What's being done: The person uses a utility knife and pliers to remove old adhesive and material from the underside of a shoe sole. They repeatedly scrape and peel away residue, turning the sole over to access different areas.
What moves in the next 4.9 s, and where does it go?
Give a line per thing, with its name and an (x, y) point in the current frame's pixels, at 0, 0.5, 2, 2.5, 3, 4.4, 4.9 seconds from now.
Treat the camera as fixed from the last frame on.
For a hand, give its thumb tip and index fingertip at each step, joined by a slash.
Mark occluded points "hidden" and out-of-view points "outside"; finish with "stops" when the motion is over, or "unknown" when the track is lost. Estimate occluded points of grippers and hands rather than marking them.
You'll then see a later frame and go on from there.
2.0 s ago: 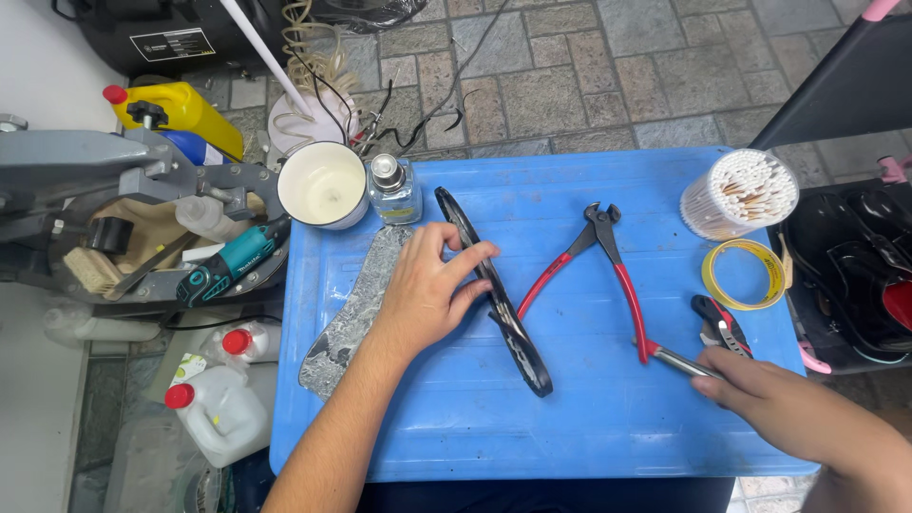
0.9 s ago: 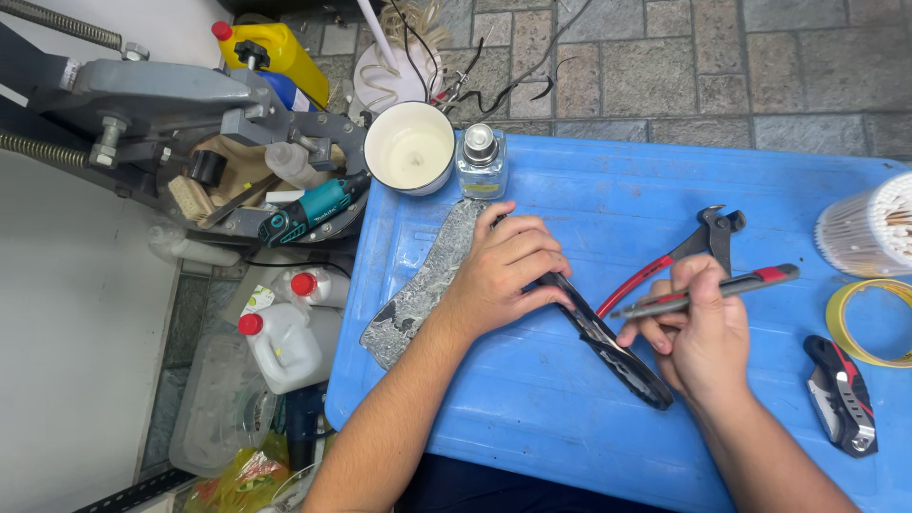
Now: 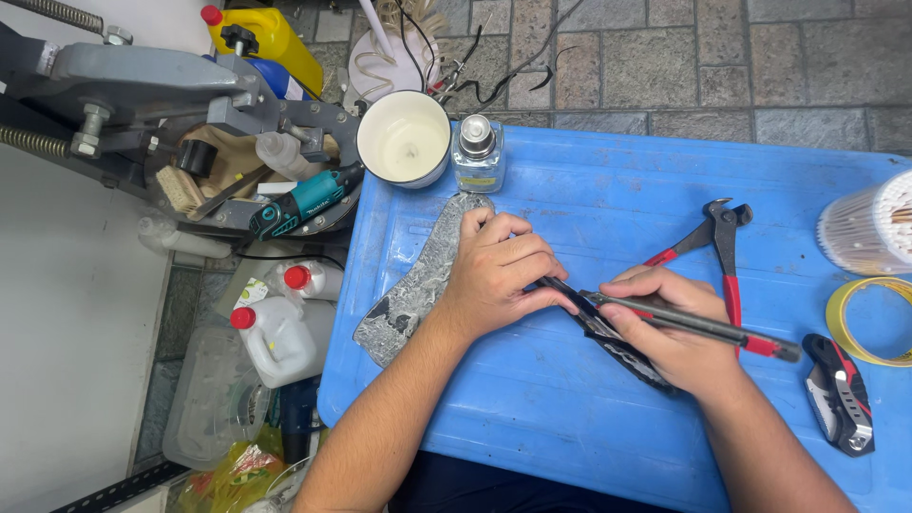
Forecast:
slim grey and red utility knife: (691, 323) (685, 330) (687, 354) (692, 350) (690, 352) (691, 372) (714, 376)
left hand: (573, 313)/(556, 278) (570, 311)/(553, 278) (567, 306)/(557, 274) (572, 305)/(557, 275) (571, 305)/(558, 275) (565, 309)/(555, 273) (562, 298)/(558, 268)
right hand: (608, 312)/(611, 293) (600, 315)/(605, 298) (600, 322)/(608, 316) (603, 317)/(617, 308) (602, 319)/(613, 313) (610, 333)/(626, 334) (627, 322)/(642, 322)

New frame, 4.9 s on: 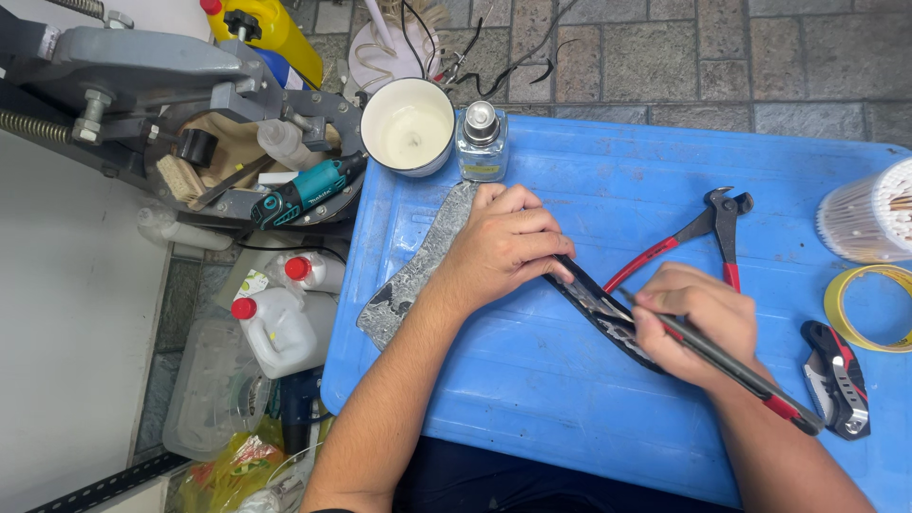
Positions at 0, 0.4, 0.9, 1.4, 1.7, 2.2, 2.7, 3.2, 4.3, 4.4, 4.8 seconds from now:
slim grey and red utility knife: (721, 361) (742, 302) (697, 318) (691, 317) (687, 320) (693, 332) (704, 341) (709, 348) (700, 322) stops
right hand: (634, 306)/(649, 306) (644, 281)/(645, 256) (612, 307)/(610, 282) (609, 305)/(609, 280) (606, 307)/(605, 287) (609, 310)/(614, 302) (616, 317)/(624, 312) (620, 323)/(633, 319) (614, 306)/(614, 290) stops

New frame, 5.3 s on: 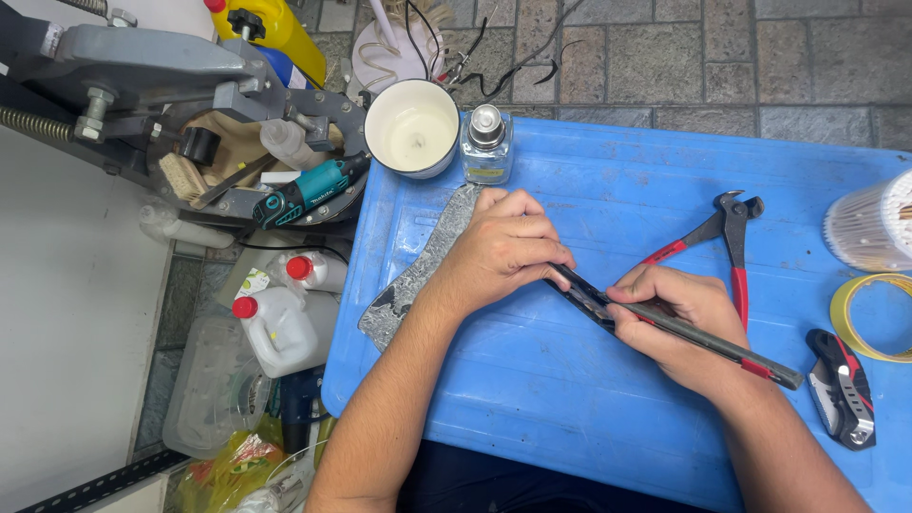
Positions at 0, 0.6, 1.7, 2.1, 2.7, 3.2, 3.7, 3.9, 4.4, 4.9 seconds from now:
black-rimmed tan shoe sole: (579, 291) (582, 289) (586, 285) (588, 300) (586, 314) (582, 315) (568, 313) (569, 306) (569, 325) (541, 349)
slim grey and red utility knife: (698, 338) (714, 347) (748, 341) (730, 340) (691, 319) (694, 315) (697, 278) (710, 285) (686, 295) (674, 267)
left hand: (566, 289)/(567, 265) (568, 290)/(569, 264) (596, 288)/(615, 271) (606, 287)/(604, 276) (591, 303)/(596, 288) (588, 305)/(594, 289) (578, 311)/(572, 283) (568, 279)/(563, 272) (542, 311)/(528, 302) (509, 345)/(495, 341)
right hand: (613, 314)/(621, 308) (626, 325)/(644, 322) (666, 283)/(660, 273) (634, 290)/(656, 288) (628, 292)/(632, 294) (621, 291)/(633, 291) (640, 252)/(655, 236) (657, 249)/(672, 235) (639, 263)/(649, 241) (673, 244)/(662, 218)

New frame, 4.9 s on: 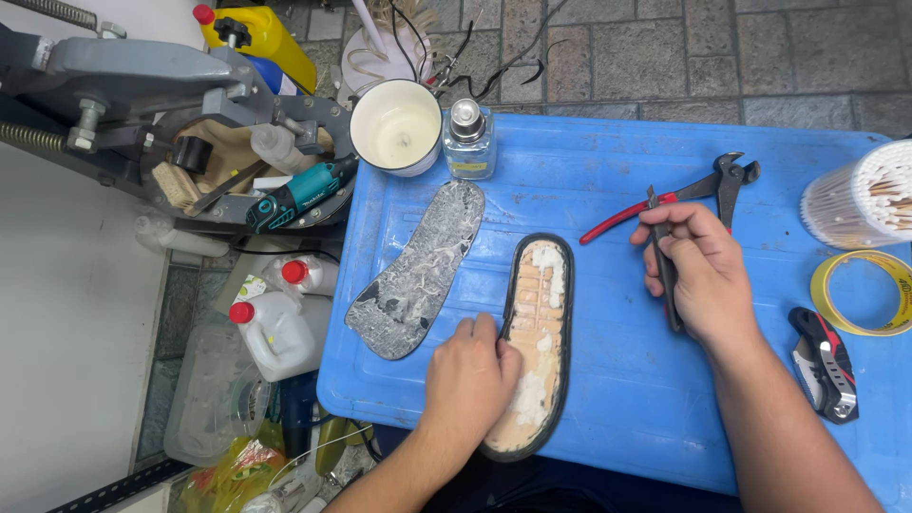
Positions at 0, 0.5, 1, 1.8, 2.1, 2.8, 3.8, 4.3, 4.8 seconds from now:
black-rimmed tan shoe sole: (534, 346) (556, 289) stops
slim grey and red utility knife: (664, 262) (611, 291) (595, 292) (595, 291) (596, 294) (603, 298) (604, 282) (601, 281) (600, 292)
left hand: (503, 343)/(489, 341) (515, 248)/(507, 255) (539, 244)/(513, 233) (539, 242)/(515, 234) (537, 240)/(515, 234) stops
right hand: (662, 239)/(650, 214) (581, 285)/(577, 266) (556, 284)/(558, 267) (554, 284)/(556, 269) (551, 286)/(554, 270) (552, 294)/(557, 278) (552, 279)/(554, 260) (549, 283)/(549, 265) (550, 293)/(548, 276)

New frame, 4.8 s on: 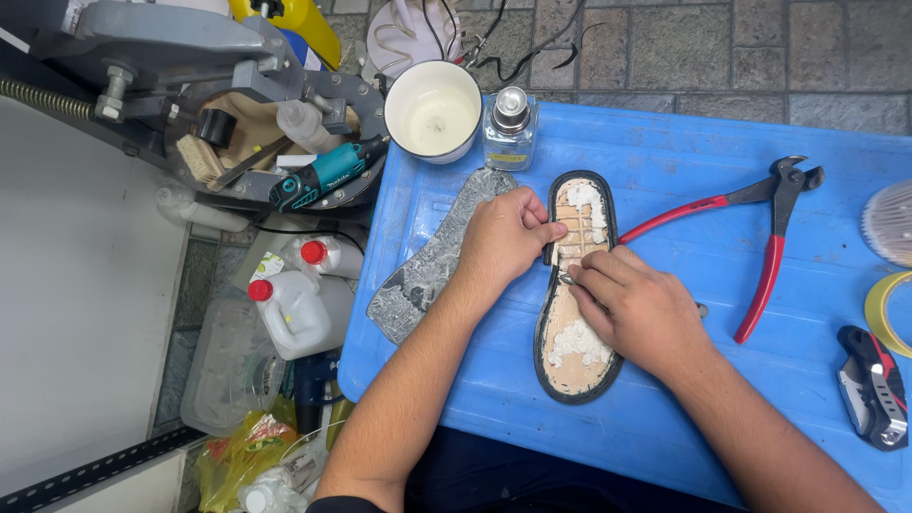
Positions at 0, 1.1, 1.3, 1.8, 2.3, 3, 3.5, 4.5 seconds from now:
left hand: (563, 231)/(538, 227) (560, 284)/(549, 269) (557, 284)/(547, 274) (551, 290)/(546, 272) stops

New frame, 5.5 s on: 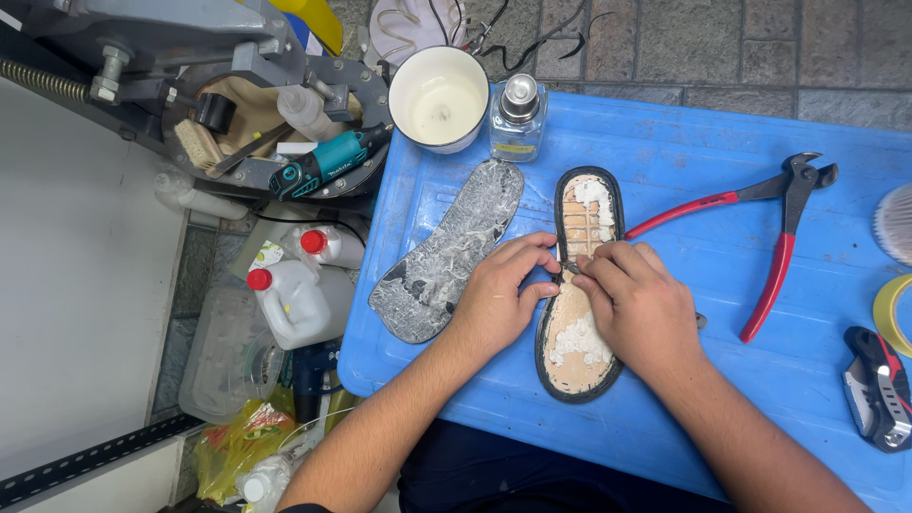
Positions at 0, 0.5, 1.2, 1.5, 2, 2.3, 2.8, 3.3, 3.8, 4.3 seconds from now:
black-rimmed tan shoe sole: (579, 286) (579, 288) (581, 287) (581, 287) (573, 278) (591, 269) (618, 261) (617, 269) (607, 285) (606, 290)
slim grey and red utility knife: (630, 291) (633, 294) (630, 291) (635, 291) (750, 266) (739, 258) (710, 287) (696, 301) (689, 315) (686, 316)
left hand: (556, 289)/(549, 269) (557, 291)/(550, 269) (558, 292)/(555, 265) (558, 292)/(557, 262) (564, 267)/(562, 252) (579, 271)/(593, 257) (647, 307)/(625, 261) (639, 281)/(618, 295) (616, 308)/(588, 303) (600, 316)/(568, 311)
right hand: (577, 280)/(584, 269) (577, 285)/(582, 274) (581, 294)/(580, 273) (579, 290)/(580, 271) (719, 222)/(728, 220) (676, 282)/(687, 228) (648, 314)/(641, 262) (628, 306)/(640, 267) (633, 321)/(633, 290) (634, 327)/(626, 295)

